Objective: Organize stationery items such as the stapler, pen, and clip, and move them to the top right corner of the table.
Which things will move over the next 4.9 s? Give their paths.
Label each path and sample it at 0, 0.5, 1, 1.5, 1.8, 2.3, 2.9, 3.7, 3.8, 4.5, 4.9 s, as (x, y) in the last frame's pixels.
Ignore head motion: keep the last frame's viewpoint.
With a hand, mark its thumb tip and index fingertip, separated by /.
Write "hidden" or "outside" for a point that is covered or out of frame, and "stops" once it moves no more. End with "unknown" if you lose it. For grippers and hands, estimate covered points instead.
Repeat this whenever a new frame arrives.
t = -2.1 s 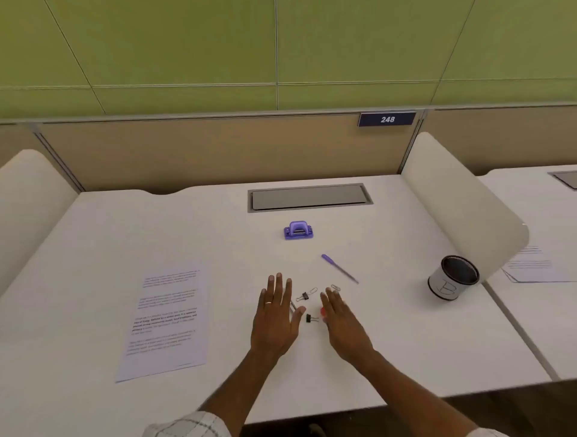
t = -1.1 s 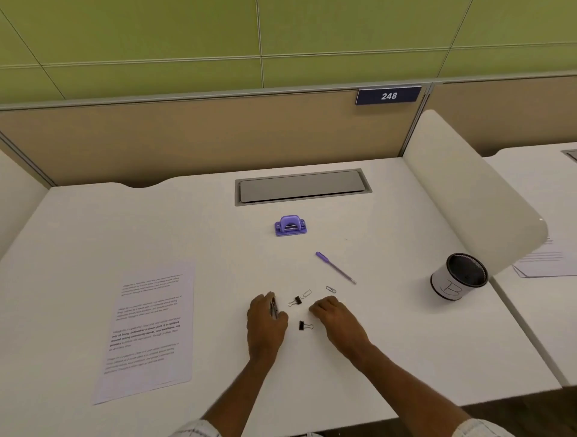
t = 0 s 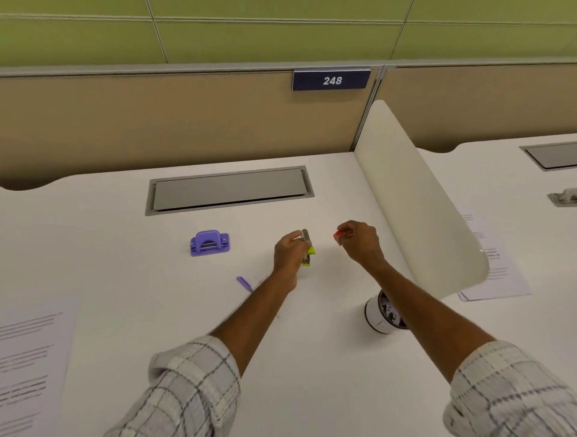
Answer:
grey and green stapler: (307, 247) (329, 220) stops
small red sharpener: (339, 235) (346, 221) stops
purple pen: (247, 287) (247, 287) (247, 287) (247, 287) (247, 287) (247, 287) (258, 308) (288, 281) (299, 269) (369, 228) (357, 225)
black binder clips: (209, 359) (209, 359) (209, 359) (209, 359) (209, 359) (209, 359) (206, 347) (207, 321) (221, 307) (303, 234) (311, 220)
silver paper clip: (219, 333) (219, 333) (219, 333) (219, 333) (219, 333) (219, 333) (219, 333) (219, 317) (233, 303) hidden hidden
left hand: (307, 246)/(301, 235) (337, 226)/(325, 212) (318, 220)/(310, 211) (262, 267)/(247, 246) (217, 304)/(203, 282) (210, 378)/(200, 342) (205, 356)/(203, 347) (212, 326)/(211, 320) (225, 312)/(224, 306) (312, 235)/(308, 231) (315, 220)/(312, 218)
right hand: (340, 236)/(340, 232) (348, 221)/(347, 218) (349, 217)/(347, 209) (277, 265)/(285, 247) (254, 299)/(258, 277) (263, 328)/(254, 310) (275, 325)/(264, 319) (303, 301)/(292, 291) (313, 290)/(303, 278) (378, 241)/(374, 232) (371, 236)/(363, 231)

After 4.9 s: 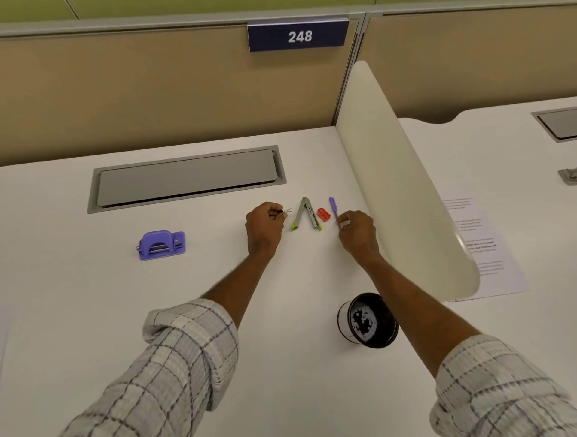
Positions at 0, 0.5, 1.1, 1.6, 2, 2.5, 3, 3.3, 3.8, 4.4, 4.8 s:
silver paper clip: hidden hidden hidden hidden hidden hidden hidden (168, 355) (177, 350) (163, 341) (169, 341)
pair of blue paper clips: (205, 352) (205, 352) (205, 352) (205, 352) (205, 352) (205, 352) (200, 362) (197, 369) (198, 377) (200, 372) (202, 366)
left hand: (283, 214)/(280, 211) (287, 223)/(279, 208) (280, 224)/(282, 205) (266, 230)/(259, 207) (226, 250)/(218, 224) (166, 322)/(162, 292) (154, 369)/(162, 350) (164, 364)/(160, 353) (170, 355)/(164, 357) (156, 351)/(166, 336) (159, 348)/(167, 340)
right hand: (349, 230)/(340, 224) (341, 228)/(338, 220) (335, 229)/(333, 222) (310, 231)/(319, 211) (263, 243)/(279, 218) (205, 319)/(213, 291) (201, 378)/(200, 359) (203, 374)/(194, 368) (220, 362)/(206, 348) (207, 371)/(208, 368) (211, 366)/(207, 369)

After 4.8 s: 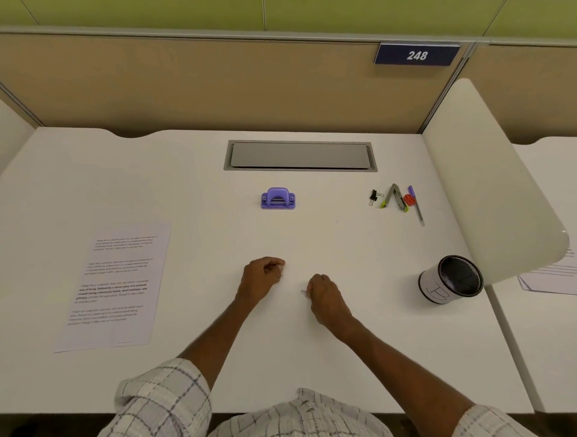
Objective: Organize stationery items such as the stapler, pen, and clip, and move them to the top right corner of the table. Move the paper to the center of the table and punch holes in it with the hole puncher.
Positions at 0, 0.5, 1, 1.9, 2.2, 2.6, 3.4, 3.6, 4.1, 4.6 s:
silver paper clip: (281, 268) (329, 234) (372, 203) (373, 211) (373, 211) (373, 211) (373, 211) (373, 211) (373, 211) hidden
pair of blue paper clips: (307, 291) (373, 250) (396, 228) (395, 216) (395, 216) (395, 216) (395, 216) (395, 216) (395, 216) hidden
left hand: (277, 269)/(282, 266) (328, 235)/(335, 241) (377, 202)/(376, 211) (373, 215)/(367, 201) (353, 228)/(347, 207) (322, 243)/(312, 220) (226, 279)/(215, 252) (203, 285)/(191, 259) (135, 318)/(109, 300) (101, 331)/(66, 322)
right hand: (316, 290)/(312, 292) (375, 242)/(370, 244) (410, 214)/(398, 213) (387, 221)/(396, 214) (372, 233)/(390, 221) (343, 244)/(359, 225) (250, 279)/(270, 253) (230, 282)/(247, 254) (165, 292)/(175, 260) (124, 279)/(134, 247)

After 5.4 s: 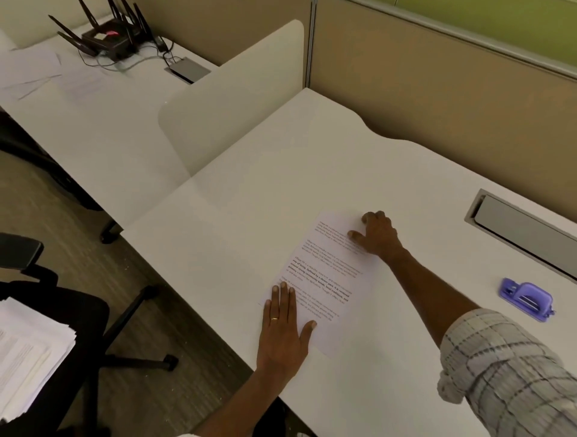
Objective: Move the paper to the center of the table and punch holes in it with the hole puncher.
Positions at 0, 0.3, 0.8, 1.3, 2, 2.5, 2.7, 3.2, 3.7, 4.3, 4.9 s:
printed paper sheets: (325, 275) (325, 275) (328, 274) (326, 275) (330, 273) (334, 271) (332, 272) (343, 277) (374, 294) (454, 362) (521, 384)
left hand: (312, 320)/(287, 288) (312, 320)/(287, 288) (314, 320)/(288, 287) (314, 319)/(286, 287) (313, 320)/(287, 287) (299, 312)/(266, 284) (288, 308)/(260, 289) (292, 298)/(286, 289) (313, 298)/(320, 293) (385, 314)/(389, 311) (448, 333)/(441, 327)
right hand: (350, 234)/(366, 221) (342, 233)/(354, 224) (347, 233)/(351, 223) (342, 238)/(352, 219) (348, 228)/(349, 226) (354, 228)/(356, 229) (360, 232)/(362, 235) (380, 240)/(381, 243) (426, 274)/(421, 270) (525, 390)/(525, 386) outside

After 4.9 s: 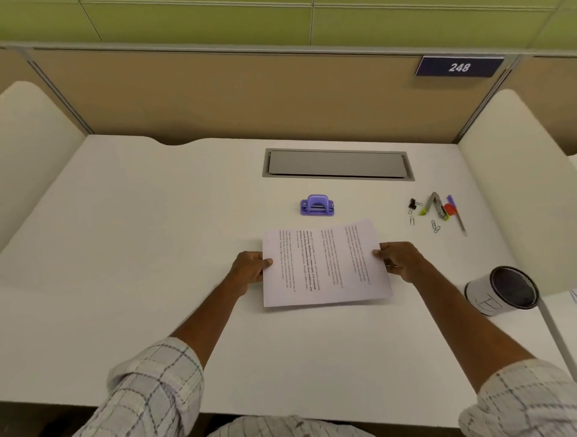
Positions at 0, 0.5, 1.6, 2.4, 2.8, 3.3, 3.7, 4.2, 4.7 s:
printed paper sheets: (325, 264) (321, 247) (320, 243) (319, 242) (320, 239) stops
left hand: (269, 263)/(269, 262) (271, 241)/(270, 241) (268, 230)/(268, 231) (268, 221)/(266, 221) (269, 221)/(266, 221) (270, 216)/(266, 216) (324, 250)/(321, 231) (334, 259)/(325, 238) (332, 259)/(325, 238)
right hand: (374, 256)/(372, 251) (369, 241)/(367, 237) (370, 233)/(370, 233) (369, 236)/(369, 234) (370, 232)/(371, 231) (369, 227)/(372, 225) (351, 212)/(346, 199) (327, 205)/(319, 189) (327, 206)/(319, 192)

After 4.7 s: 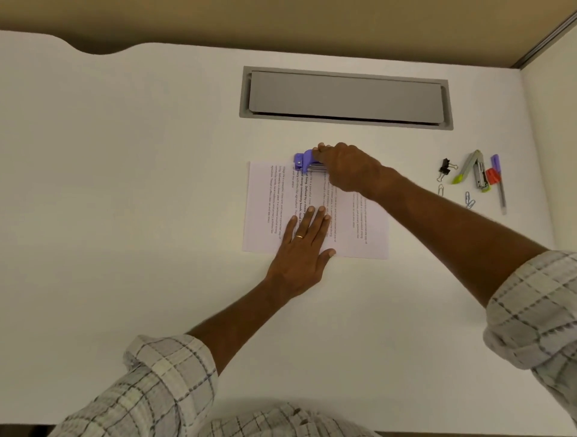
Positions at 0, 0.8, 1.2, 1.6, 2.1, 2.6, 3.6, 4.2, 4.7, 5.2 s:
printed paper sheets: (316, 209) (316, 209) (316, 209) (317, 210) (318, 209) (320, 216) (306, 218) (306, 216) (304, 225) (301, 241)
purple hole punch: (311, 161) (316, 166) (316, 166) (316, 166) (316, 166) (316, 166) (316, 166) (294, 170) (301, 168) (310, 167)
left hand: (332, 247)/(324, 215) (327, 246)/(326, 215) (261, 202)/(245, 188) (262, 185)/(243, 179) (256, 187)/(254, 187) (253, 199)/(248, 191) (239, 195)/(234, 184) (244, 195)/(236, 184) (243, 204)/(237, 192) (235, 235)/(229, 221)
right hand: (330, 169)/(321, 145) (330, 162)/(331, 140) (398, 199)/(403, 191) (383, 199)/(396, 202) (380, 196)/(380, 197) (381, 201)/(380, 199) (369, 202)/(374, 196) (318, 181)/(298, 151) (320, 182)/(308, 145) (362, 261)/(372, 244)

